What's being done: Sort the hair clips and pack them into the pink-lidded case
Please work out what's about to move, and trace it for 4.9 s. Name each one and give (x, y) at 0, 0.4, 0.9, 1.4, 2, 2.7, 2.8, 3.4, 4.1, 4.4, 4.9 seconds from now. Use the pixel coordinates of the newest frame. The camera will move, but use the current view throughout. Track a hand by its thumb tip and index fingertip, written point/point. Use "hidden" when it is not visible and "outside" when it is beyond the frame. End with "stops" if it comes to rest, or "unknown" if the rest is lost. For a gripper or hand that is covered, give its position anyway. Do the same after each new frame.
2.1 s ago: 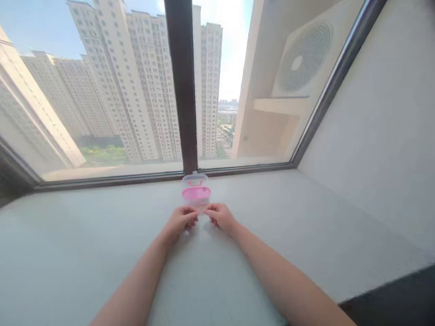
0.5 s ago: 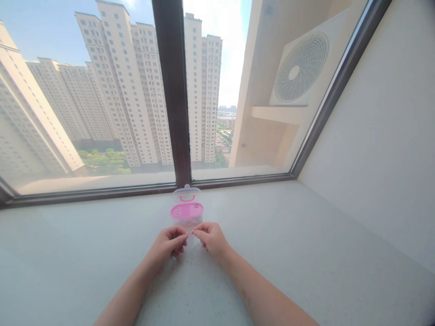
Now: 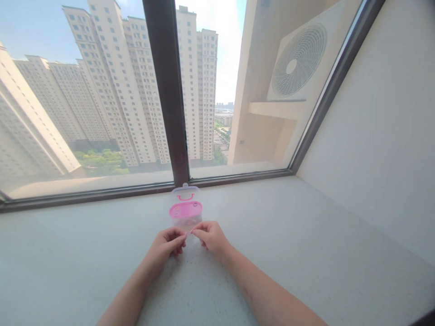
left hand: (187, 236)/(185, 241) (186, 236)/(183, 241) (184, 235)/(182, 240) (187, 234)/(184, 239) (186, 232)/(184, 236) (187, 232)/(187, 238) (188, 233)/(187, 238) (189, 233)/(189, 240) (191, 235)/(192, 241) stops

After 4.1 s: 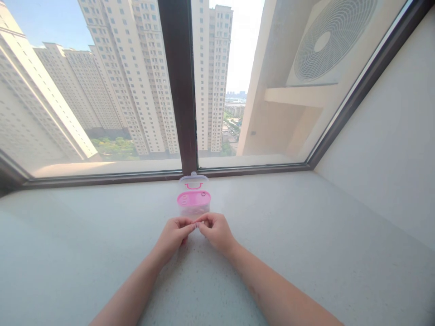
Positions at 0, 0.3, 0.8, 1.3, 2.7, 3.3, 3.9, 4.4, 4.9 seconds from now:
clear plastic case with pink handle: (194, 204) (194, 204) (194, 204) (194, 204) (194, 204) (191, 204) (188, 209) (190, 220) (194, 222)
pink oval tray: (194, 199) (194, 199) (194, 199) (194, 199) (194, 199) (191, 200) (188, 206) (190, 217) (194, 217)
small pink hair clip: (196, 225) (196, 225) (199, 223) (192, 218) (201, 187) hidden hidden hidden hidden
left hand: (199, 223)/(199, 229) (199, 224)/(200, 229) (200, 225)/(201, 227) (193, 221)/(191, 223) (198, 189)/(194, 192) (177, 179)/(183, 180) (178, 192)/(177, 200) (191, 213)/(195, 195) (189, 209)/(193, 203)
right hand: (199, 225)/(196, 225) (198, 225)/(197, 226) (199, 225)/(198, 224) (199, 217)/(201, 222) (215, 208)/(212, 211) (202, 215)/(213, 192) (208, 208)/(215, 191) (204, 211)/(205, 197) (193, 231)/(193, 205)

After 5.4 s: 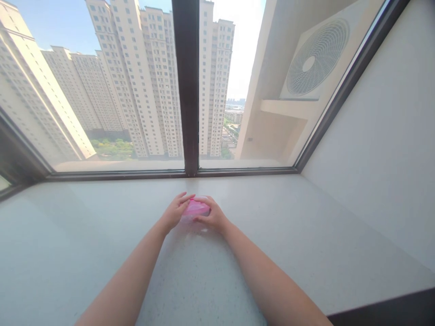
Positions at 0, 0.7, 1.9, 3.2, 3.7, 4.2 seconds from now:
clear plastic case with pink handle: (195, 214) (197, 212) (195, 213) (195, 214) (196, 214) (221, 195)
pink oval tray: (196, 209) (197, 208) (195, 209) (195, 212) (196, 212) (222, 193)
left hand: (191, 201)/(194, 196) (188, 202)/(190, 199) (190, 202)/(190, 199) (189, 203)/(190, 200) (190, 204)/(191, 201) (185, 199)/(184, 198)
right hand: (194, 220)/(195, 200) (193, 219)/(194, 204) (192, 220)/(196, 200) (196, 223)/(203, 194) (198, 225)/(200, 199) (218, 200)/(227, 188)

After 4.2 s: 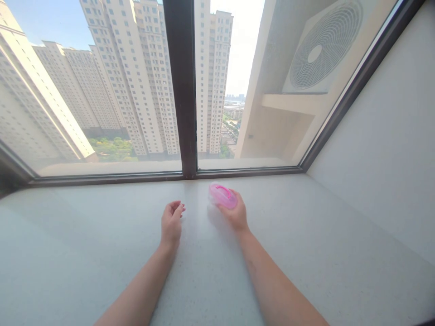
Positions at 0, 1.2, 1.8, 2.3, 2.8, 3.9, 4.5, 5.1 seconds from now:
clear plastic case with pink handle: (222, 199) (244, 198) (244, 198) (244, 198) (242, 196) (200, 210) stops
pink oval tray: (223, 197) (244, 195) (244, 195) (244, 195) (243, 193) (200, 207) stops
left hand: (182, 205)/(182, 203) (192, 208)/(194, 215) (194, 210)/(196, 218) (194, 210)/(195, 218) (193, 208)/(194, 217) (196, 212)/(199, 221) stops
right hand: (219, 205)/(229, 191) (202, 222)/(211, 231) (197, 224)/(203, 234) (200, 219)/(206, 228) (236, 196)/(249, 187) (204, 219)/(200, 202) stops

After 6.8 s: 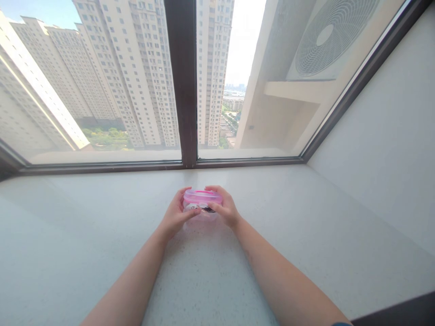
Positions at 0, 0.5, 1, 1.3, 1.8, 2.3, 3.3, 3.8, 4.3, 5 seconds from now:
clear plastic case with pink handle: (202, 205) (202, 204) (203, 206) (203, 206) (201, 205) (201, 206) (198, 202) (173, 194) (126, 197) (118, 202)
pink oval tray: (202, 198) (202, 199) (203, 202) (203, 203) (201, 202) (202, 199) (204, 190) (213, 186) (209, 190) (210, 190)
bunch of black and beige hair clips: (205, 209) (204, 209) hidden hidden hidden hidden (198, 203) (180, 194) (125, 202) (129, 211)
left hand: (200, 209)/(193, 188) (197, 203)/(193, 189) (197, 207)/(191, 190) (199, 208)/(188, 184) (198, 207)/(187, 182) (200, 208)/(195, 191) (197, 207)/(191, 189) (174, 195)/(163, 180) (128, 201)/(122, 178) (116, 214)/(137, 192)
right hand: (209, 203)/(207, 190) (210, 202)/(208, 190) (218, 187)/(215, 183) (222, 185)/(222, 198) (215, 197)/(220, 199) (220, 193)/(218, 194) (220, 190)/(218, 190) (224, 187)/(224, 189) (220, 189)/(220, 191) (221, 189)/(221, 191)

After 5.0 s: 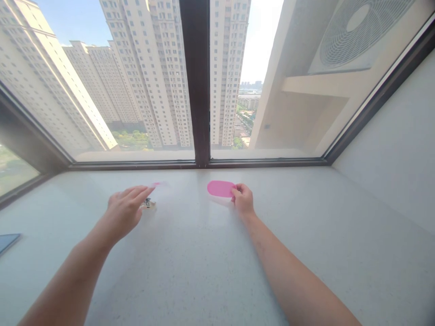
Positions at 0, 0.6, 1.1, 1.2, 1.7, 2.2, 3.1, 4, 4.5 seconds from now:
clear plastic case with pink handle: (139, 196) (142, 196) (140, 190) (145, 189) (162, 179) (168, 180) (168, 180) (173, 181) (173, 181)
pink oval tray: (222, 189) (221, 190) (221, 190) (221, 190) (217, 193) (203, 204) (176, 220) (176, 220) (160, 227)
bunch of black and beige hair clips: (148, 204) (161, 206) stops
left hand: (138, 206)/(155, 187) (133, 202)/(162, 190) (138, 199)/(141, 176) (141, 201)/(141, 175) (162, 185)/(155, 167) (164, 182)/(157, 167) (163, 181)/(161, 171) (184, 212)/(187, 201) (165, 230)/(172, 222)
right hand: (233, 188)/(233, 190) (232, 189)/(233, 191) (232, 189)/(233, 191) (232, 189)/(232, 191) (227, 190)/(227, 192) (214, 201)/(213, 198) (198, 234)/(190, 208) (203, 213)/(201, 203) (208, 207)/(204, 203)

